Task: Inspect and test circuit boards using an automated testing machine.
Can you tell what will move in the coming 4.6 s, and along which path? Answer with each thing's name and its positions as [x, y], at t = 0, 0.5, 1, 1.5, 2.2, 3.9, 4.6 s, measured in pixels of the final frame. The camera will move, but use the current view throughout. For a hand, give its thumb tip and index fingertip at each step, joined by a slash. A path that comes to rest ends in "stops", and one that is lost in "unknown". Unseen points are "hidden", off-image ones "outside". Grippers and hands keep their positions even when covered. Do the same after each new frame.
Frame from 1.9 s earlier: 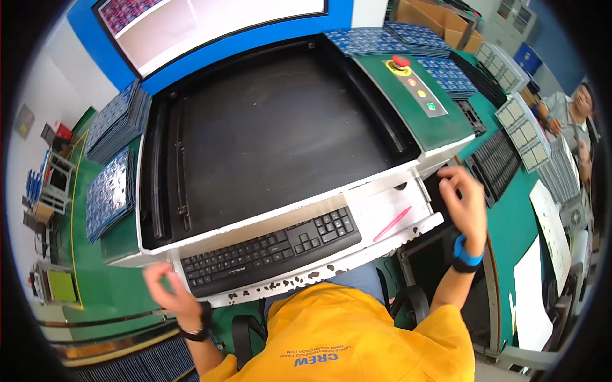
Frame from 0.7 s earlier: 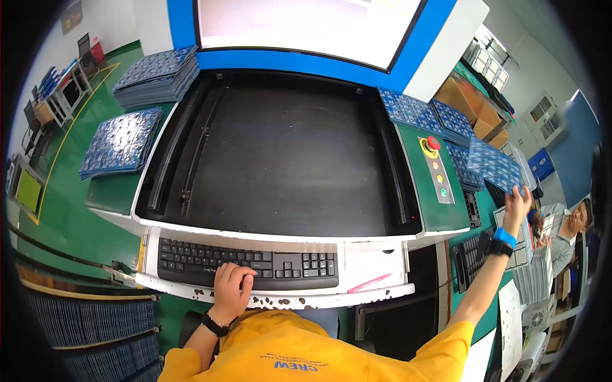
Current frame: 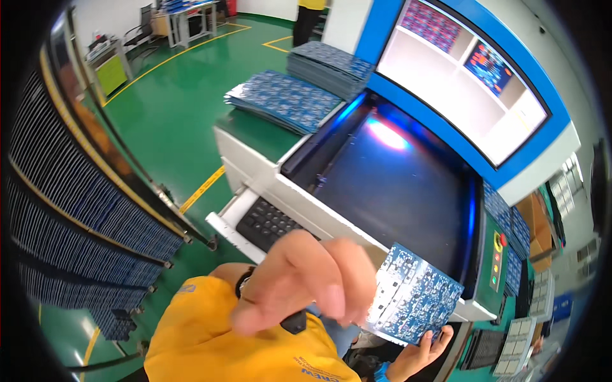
blue circuit board panel: [413, 296] [365, 264] [372, 264] [373, 296] [367, 296] [365, 298] [452, 276]
blue circuit board panel: hidden hidden hidden hidden hidden [363, 162] [398, 183]
left hand: [261, 321]/[343, 304] [114, 325]/[194, 289] [107, 354]/[141, 324] [132, 361]/[127, 327] outside unknown
right hand: [423, 336]/[445, 325] [400, 339]/[389, 341] [387, 339]/[380, 338] [393, 333]/[403, 325] [393, 329]/[405, 318] [397, 329]/[409, 323] [457, 322]/[481, 288]

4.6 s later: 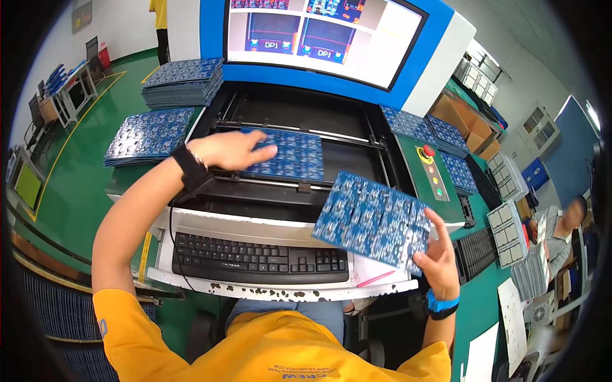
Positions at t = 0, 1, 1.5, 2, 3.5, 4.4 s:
blue circuit board panel: [373, 221] [311, 147] [284, 153] [268, 152] [240, 150] [240, 150]
blue circuit board panel: [284, 155] [180, 185] [224, 244] [240, 250] [273, 261] [304, 275]
left hand: [269, 157]/[253, 139] [117, 204]/[128, 200] [174, 258]/[180, 251] [188, 258]/[195, 258] [217, 265]/[223, 265] [208, 283]/[188, 272]
right hand: [414, 257]/[424, 210] [351, 162]/[348, 134] [325, 169]/[318, 147] [308, 168]/[310, 146] [421, 212]/[423, 207] [334, 294]/[337, 280]

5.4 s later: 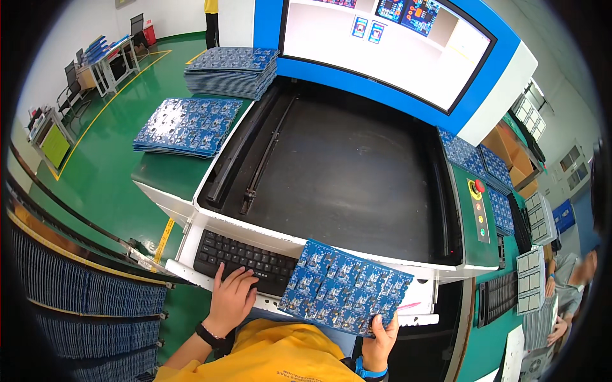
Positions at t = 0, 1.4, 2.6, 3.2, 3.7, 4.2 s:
blue circuit board panel: [345, 289] [317, 292] [335, 301] [338, 295] [314, 243] [182, 102]
pink marker pen: [409, 305] [394, 313] [388, 316] [430, 325] [408, 314] [414, 307]
left hand: [255, 292]/[255, 281] [272, 280]/[281, 274] [299, 308]/[306, 295] [287, 285]/[298, 277] [288, 289]/[298, 273] [167, 110]/[177, 126]
right hand: [379, 315]/[383, 299] [403, 313]/[411, 311] [378, 285]/[388, 298] [418, 306]/[422, 305] [392, 291]/[402, 291] [417, 304]/[426, 293]

